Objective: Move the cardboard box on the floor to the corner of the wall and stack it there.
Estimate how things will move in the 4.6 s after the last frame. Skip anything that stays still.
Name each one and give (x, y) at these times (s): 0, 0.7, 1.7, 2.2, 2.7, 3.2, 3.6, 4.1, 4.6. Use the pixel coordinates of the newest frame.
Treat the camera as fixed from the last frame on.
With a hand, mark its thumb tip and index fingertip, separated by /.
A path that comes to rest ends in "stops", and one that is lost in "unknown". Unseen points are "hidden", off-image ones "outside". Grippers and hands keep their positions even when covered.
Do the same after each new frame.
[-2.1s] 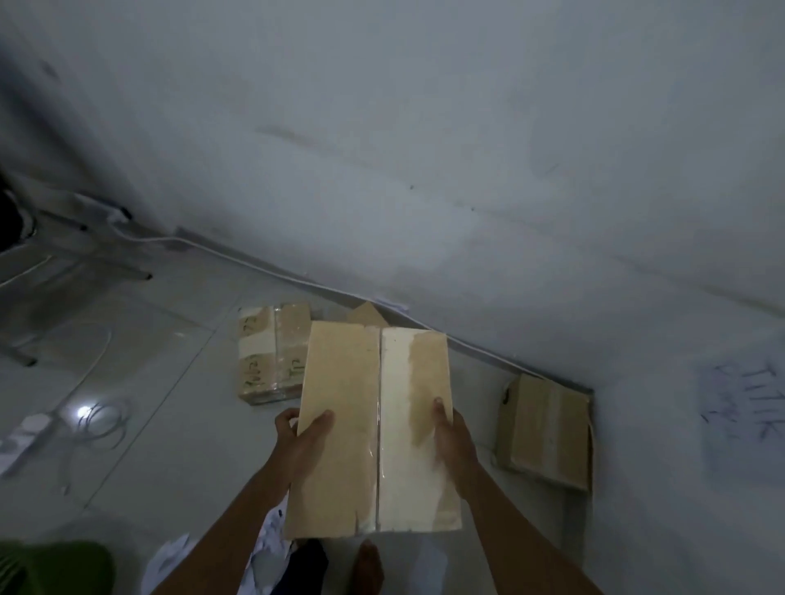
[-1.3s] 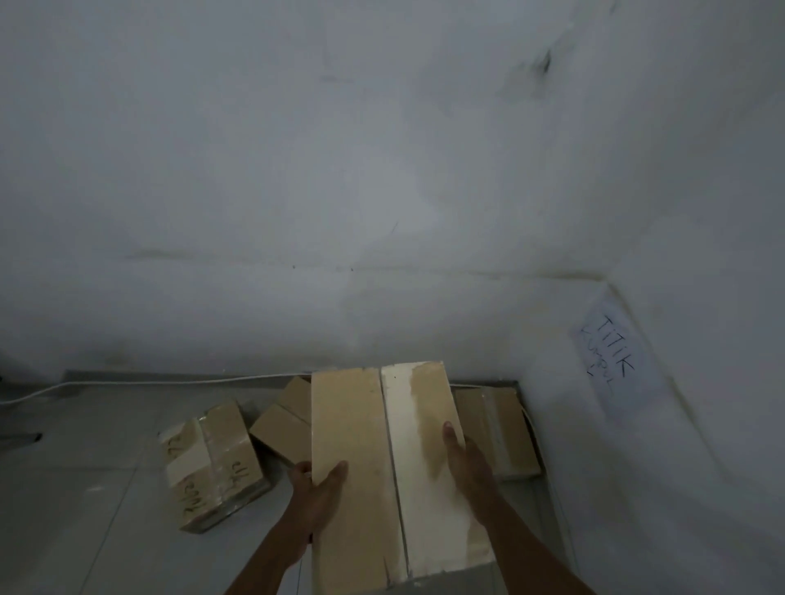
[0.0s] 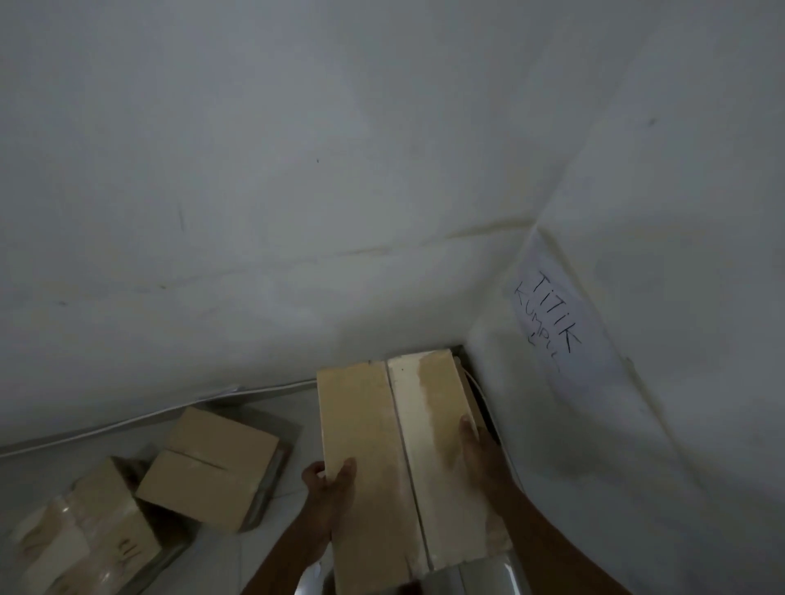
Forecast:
cardboard box with pale torn strip: (408, 464) (411, 442) (418, 417) (451, 395) (461, 390) (455, 397) (454, 394) (451, 385) (451, 385)
left hand: (351, 462)/(330, 466) (374, 426)/(359, 428) (389, 404)/(368, 400) (421, 378)/(409, 372) (433, 374)/(415, 369) (423, 390)/(410, 384) (416, 404)/(398, 400) (359, 427)/(346, 420) (308, 442)/(299, 441)
right hand: (465, 419)/(463, 429) (446, 413)/(462, 417) (461, 430)/(489, 464) (491, 413)/(486, 439) (500, 405)/(493, 429) (488, 420)/(490, 439) (473, 425)/(485, 445) (453, 425)/(478, 437) (416, 418)/(449, 419)

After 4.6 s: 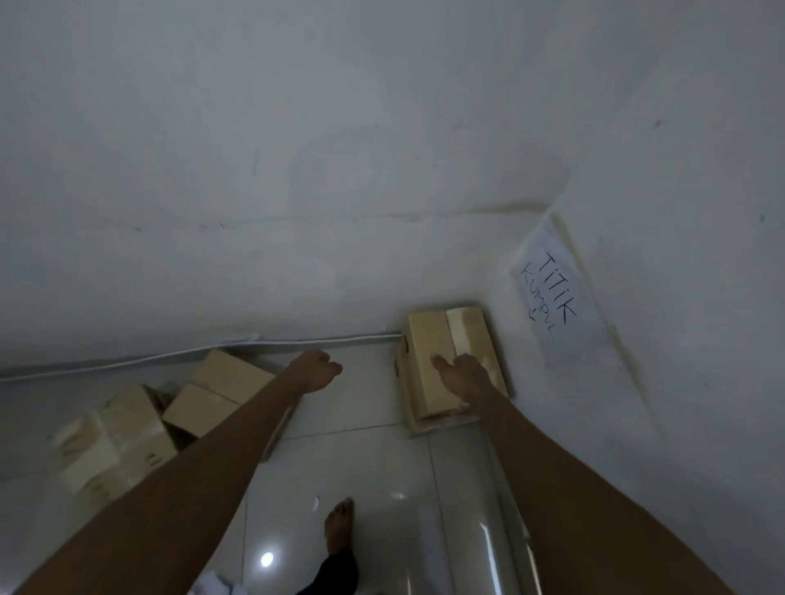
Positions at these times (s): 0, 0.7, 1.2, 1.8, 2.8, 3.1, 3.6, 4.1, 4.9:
left hand: (338, 365)/(328, 367) (263, 498)/(239, 471) outside/(35, 593) outside outside outside (15, 479)/(5, 477) (78, 473)/(61, 482) (72, 476)/(76, 480)
right hand: (432, 354)/(458, 362) (341, 439)/(379, 409) (213, 505)/(276, 459) (22, 585)/(110, 509) (0, 427)/(72, 399) (42, 424)/(99, 403) (110, 424)/(146, 413) (146, 426)/(171, 431) (144, 423)/(161, 422)

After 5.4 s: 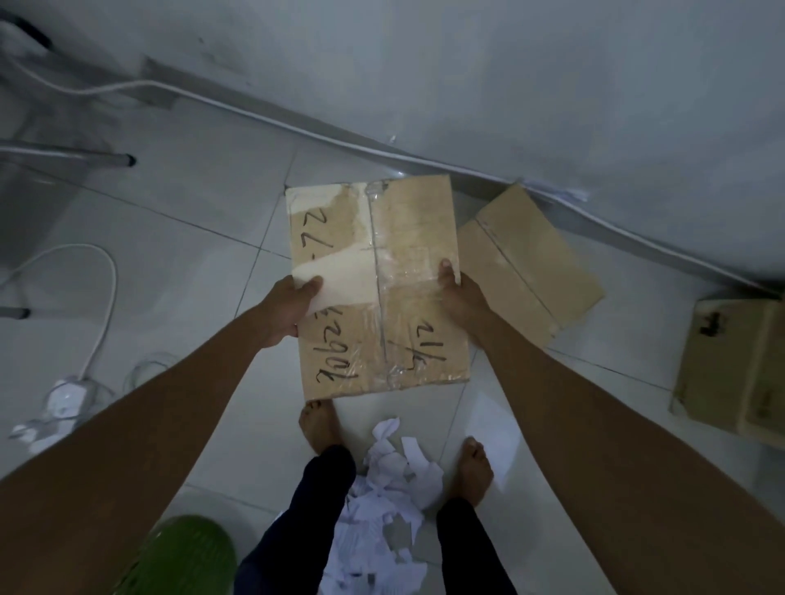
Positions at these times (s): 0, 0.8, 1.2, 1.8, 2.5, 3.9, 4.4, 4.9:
cardboard box with handwritten numbers: (377, 285) (673, 402) hidden hidden hidden outside outside outside
left hand: (320, 278)/(310, 280) (575, 350)/(488, 354) unknown
right hand: (443, 257)/(444, 276) outside unknown

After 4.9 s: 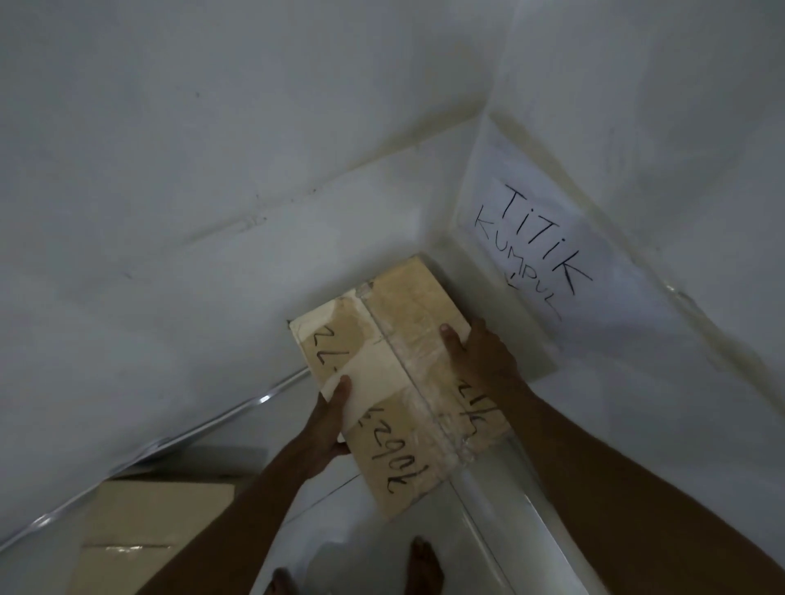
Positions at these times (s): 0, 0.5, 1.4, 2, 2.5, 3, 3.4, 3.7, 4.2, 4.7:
cardboard box with handwritten numbers: (399, 378) (408, 371) (434, 336) (437, 318) stops
left hand: (347, 376)/(349, 379) (359, 369)/(358, 370) (391, 331)/(378, 344) (300, 369)/(291, 398) (28, 562)/(44, 533) unknown
right hand: (444, 326)/(477, 324) (466, 377)/(527, 404) (494, 347)/(526, 380) (445, 365)/(490, 345) (264, 476)/(330, 414) unknown

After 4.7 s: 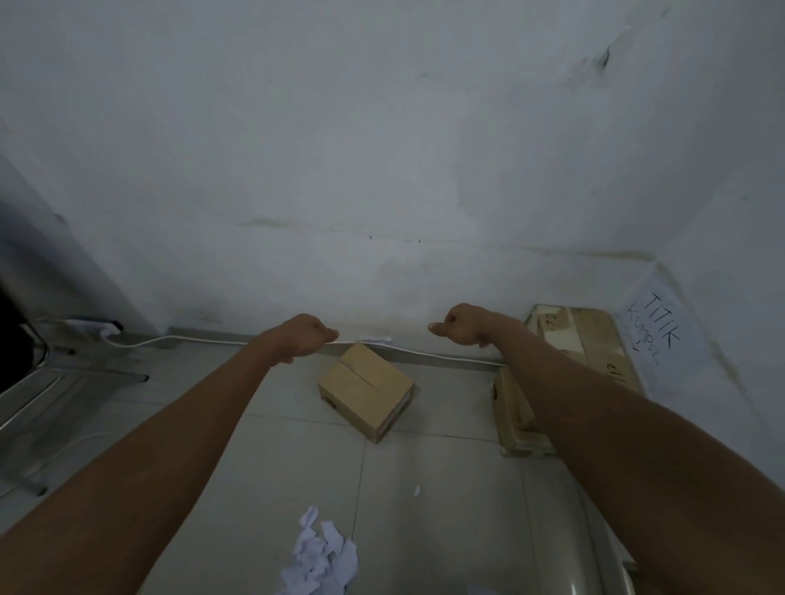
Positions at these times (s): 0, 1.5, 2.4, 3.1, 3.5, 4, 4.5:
plain brown cardboard box: (365, 389) (365, 389) (358, 395) (357, 398) (371, 386) (395, 340) (413, 300)
left hand: (338, 329)/(325, 336) (326, 343)/(322, 347) (337, 387)/(318, 390) (335, 385)/(321, 390) (347, 366)/(331, 372) (368, 306)/(350, 312) (379, 251)/(371, 265)
right hand: (428, 324)/(456, 334) (392, 338)/(408, 338) (376, 377)/(391, 383) (379, 384)/(391, 389) (397, 371)/(412, 379) (425, 318)/(440, 340) (451, 276)/(471, 302)

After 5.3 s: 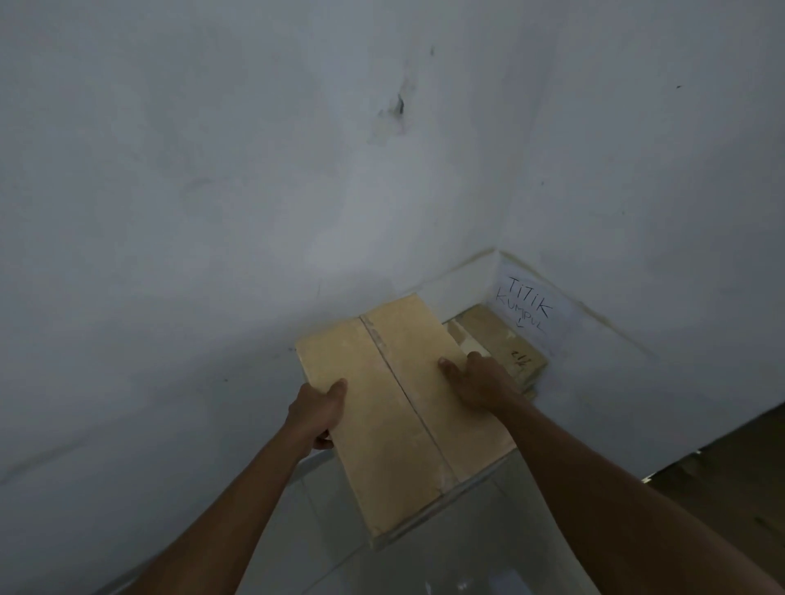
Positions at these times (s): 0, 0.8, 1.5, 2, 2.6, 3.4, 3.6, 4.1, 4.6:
plain brown cardboard box: (402, 405) (461, 348) (476, 335) (481, 338) (488, 329) (497, 317) stops
left hand: (343, 376)/(331, 393) (417, 327)/(399, 341) (441, 324)/(422, 336) (451, 328)/(436, 337) (457, 317)/(438, 326) (468, 308)/(450, 319) (470, 309)/(450, 318) (461, 326)/(444, 329) (446, 410)/(427, 409)
right hand: (441, 358)/(470, 363) (494, 314)/(511, 326) (501, 307)/(514, 317) (501, 316)/(515, 323) (523, 326)/(557, 351) (537, 315)/(559, 340) (536, 317)/(561, 340) (517, 325)/(541, 309) (487, 387)/(484, 361)

